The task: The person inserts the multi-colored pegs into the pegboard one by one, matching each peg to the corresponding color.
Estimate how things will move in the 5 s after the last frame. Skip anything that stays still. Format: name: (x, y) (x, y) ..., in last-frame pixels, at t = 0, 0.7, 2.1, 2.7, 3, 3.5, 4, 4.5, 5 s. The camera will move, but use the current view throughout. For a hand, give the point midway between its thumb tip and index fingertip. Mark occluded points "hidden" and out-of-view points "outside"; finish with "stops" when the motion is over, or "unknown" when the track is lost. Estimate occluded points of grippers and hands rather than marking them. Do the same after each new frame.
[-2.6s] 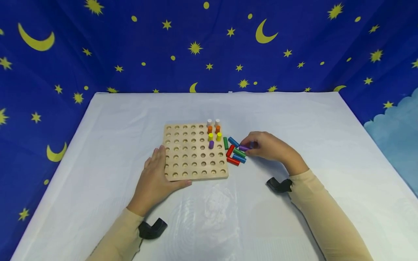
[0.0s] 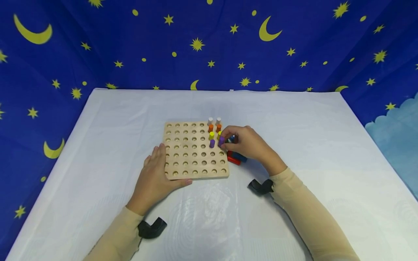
blue peg: hidden hidden (234, 138) (230, 134) (226, 139) (214, 149) stops
right hand: (220, 145) (219, 145) (232, 140) (227, 137) (224, 143) (212, 152) (210, 152) (213, 151) (236, 156)

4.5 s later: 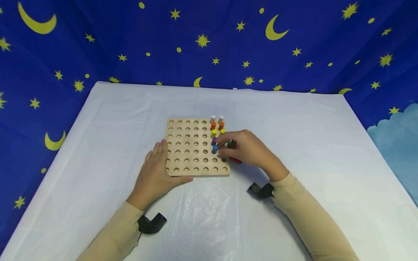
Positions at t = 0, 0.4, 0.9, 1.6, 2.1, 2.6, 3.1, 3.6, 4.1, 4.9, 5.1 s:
blue peg: (241, 156) (241, 156) (241, 156) (239, 148) (231, 145) (225, 147) stops
green peg: (244, 150) (244, 150) (244, 150) (244, 150) (244, 150) (244, 149) (244, 148) (244, 147) (241, 143) (222, 153) (217, 155)
right hand: (216, 150) (239, 155) (240, 158) (237, 151) (229, 149) (222, 150) (230, 148) (240, 149) (238, 146) (220, 156) (215, 159)

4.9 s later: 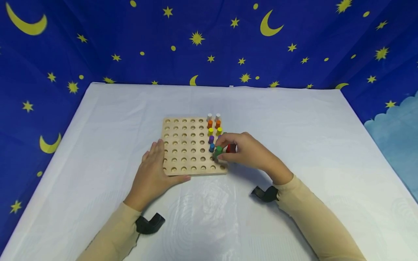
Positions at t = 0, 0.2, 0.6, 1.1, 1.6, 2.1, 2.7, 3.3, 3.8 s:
green peg: (226, 137) (226, 137) (226, 137) (226, 137) (227, 138) (228, 134) (234, 133) (236, 133) hidden
right hand: (216, 154) (212, 157) (210, 158) (215, 151) (225, 138) (227, 135) (231, 134) (233, 136) unknown

